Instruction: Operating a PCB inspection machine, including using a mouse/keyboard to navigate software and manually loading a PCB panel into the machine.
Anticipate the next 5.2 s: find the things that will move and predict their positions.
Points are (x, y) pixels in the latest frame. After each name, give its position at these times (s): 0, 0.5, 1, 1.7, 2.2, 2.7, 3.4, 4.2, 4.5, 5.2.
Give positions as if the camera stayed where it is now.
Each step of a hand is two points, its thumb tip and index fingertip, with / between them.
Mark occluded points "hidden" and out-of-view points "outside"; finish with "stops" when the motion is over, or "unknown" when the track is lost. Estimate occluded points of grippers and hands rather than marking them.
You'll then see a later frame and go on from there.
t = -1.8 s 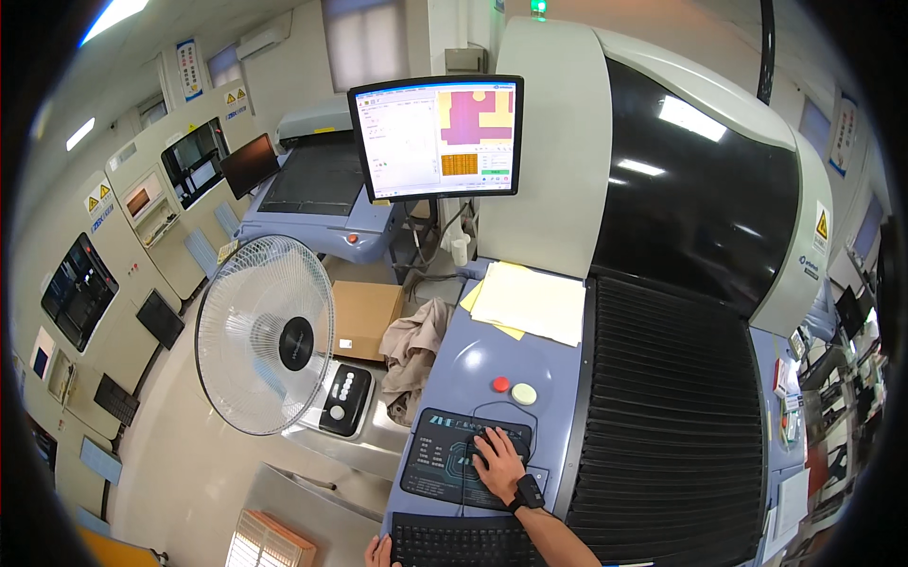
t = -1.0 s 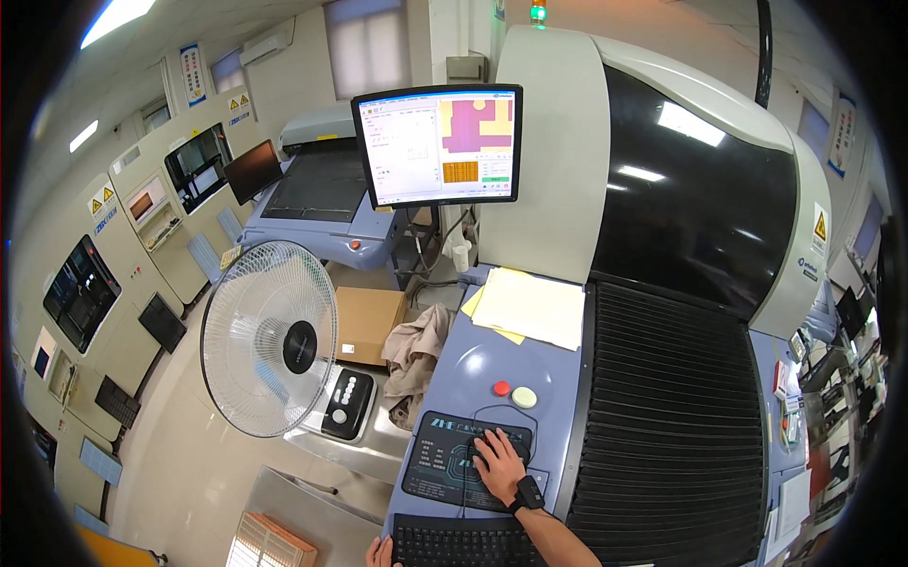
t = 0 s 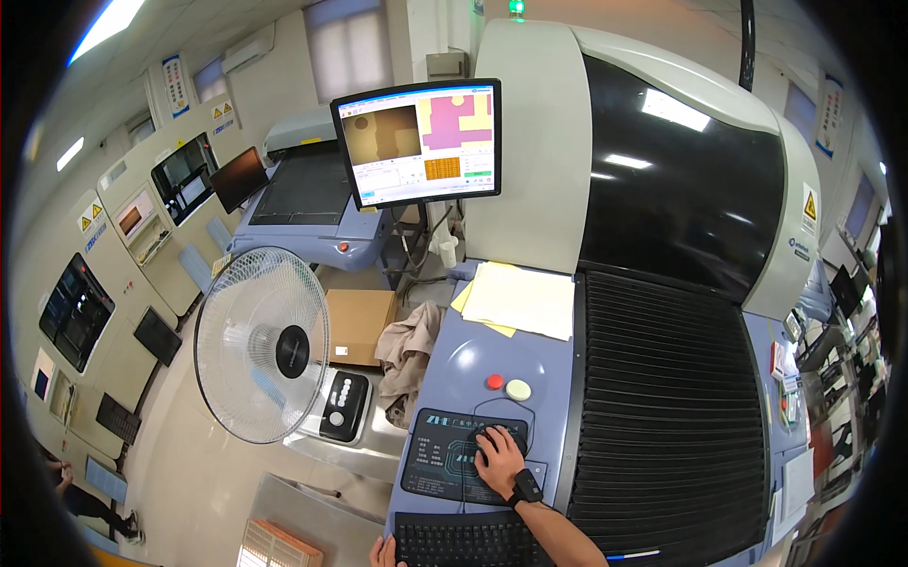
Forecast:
copper-patterned PCB panel: hidden hidden hidden hidden hidden hidden hidden (675, 344) (675, 344) (664, 449)
left hand: (404, 562)/(391, 540) (403, 561)/(389, 538) (404, 561)/(388, 537) (404, 561)/(388, 537) (404, 561)/(388, 539) (404, 561)/(388, 538) (404, 561)/(389, 538) (400, 562)/(387, 540) (412, 550)/(414, 530) (606, 505)/(592, 480)

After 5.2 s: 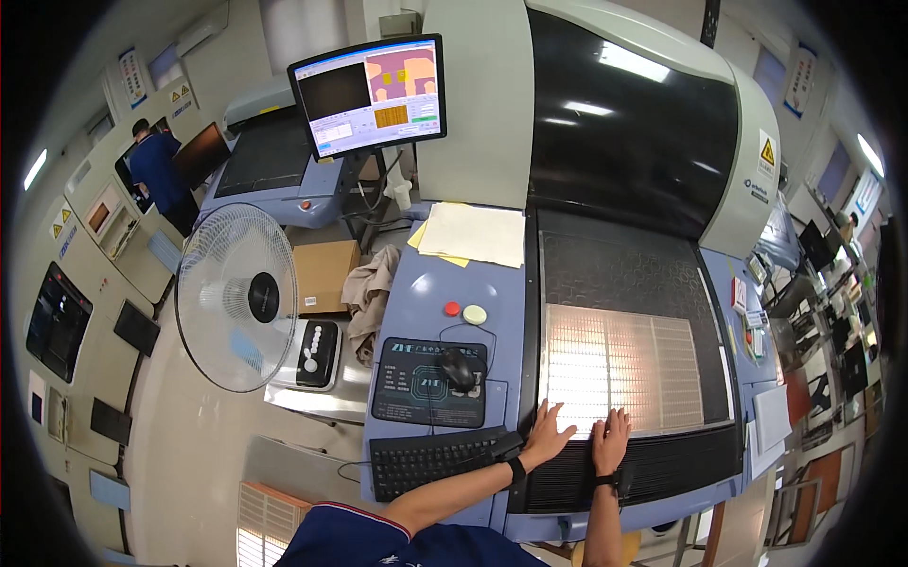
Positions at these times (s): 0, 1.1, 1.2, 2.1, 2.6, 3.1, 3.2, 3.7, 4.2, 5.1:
copper-patterned PCB panel: (624, 370) (597, 396) (597, 397) (579, 409) (571, 417) (565, 421) (566, 423) (568, 421) (567, 421) (560, 431)
left hand: (573, 426)/(556, 402) (429, 542)/(448, 522) (422, 555)/(441, 539) outside/(438, 566) outside outside/(447, 564) outside/(447, 565) outside/(423, 552) outside/(428, 554) outside/(441, 556)
right hand: (600, 424)/(614, 412) (682, 492)/(681, 466) (689, 501)/(687, 471) (690, 495)/(680, 464) (683, 491)/(674, 461) (677, 490)/(665, 460) (678, 490)/(663, 461) (685, 503)/(670, 466) (686, 500)/(672, 466) (673, 491)/(663, 461)

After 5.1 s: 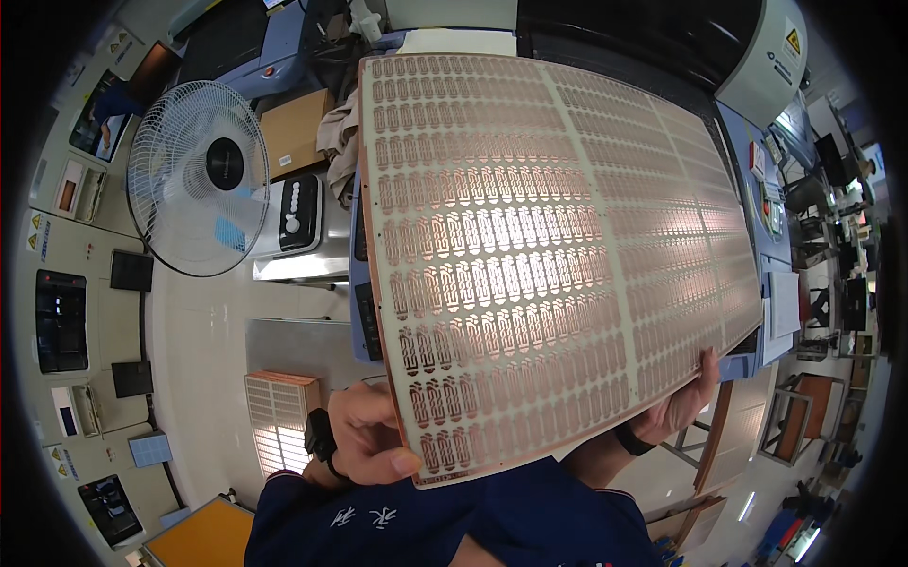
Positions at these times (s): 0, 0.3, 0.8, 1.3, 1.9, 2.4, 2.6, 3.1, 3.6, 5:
copper-patterned PCB panel: (579, 255) (580, 260) (576, 259) (574, 260) (661, 211) (643, 205) (645, 203) (617, 209) (618, 218) (637, 208)
left hand: (416, 454)/(437, 432) (408, 449)/(433, 421) (412, 447)/(439, 417) (413, 443)/(441, 415) (349, 321)/(354, 298) (339, 350)/(332, 336) (353, 353)/(346, 336) (330, 371)/(325, 347) (316, 390)/(321, 364) (366, 362)/(362, 344)
right hand: (707, 354)/(696, 313) (709, 353)/(697, 314) (706, 348)/(695, 315) (700, 347)/(691, 313) (711, 277)/(713, 269) (612, 265)/(650, 245) (584, 257)/(623, 233) (578, 274)/(616, 241) (577, 279)/(622, 252) (483, 228)/(504, 199)

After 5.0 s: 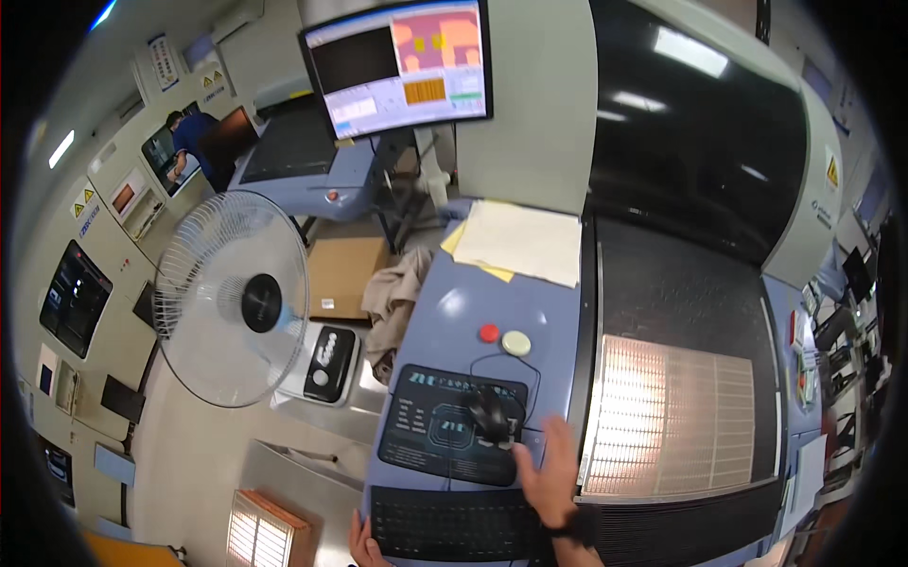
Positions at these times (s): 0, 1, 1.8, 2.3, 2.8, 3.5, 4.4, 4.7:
black wired computer mouse: (488, 415) (485, 400) stops
left hand: (369, 540)/(367, 519) (382, 539)/(370, 515) (387, 544)/(378, 516) (387, 540)/(379, 513) stops
right hand: (518, 450)/(546, 422) (468, 407)/(477, 386) stops

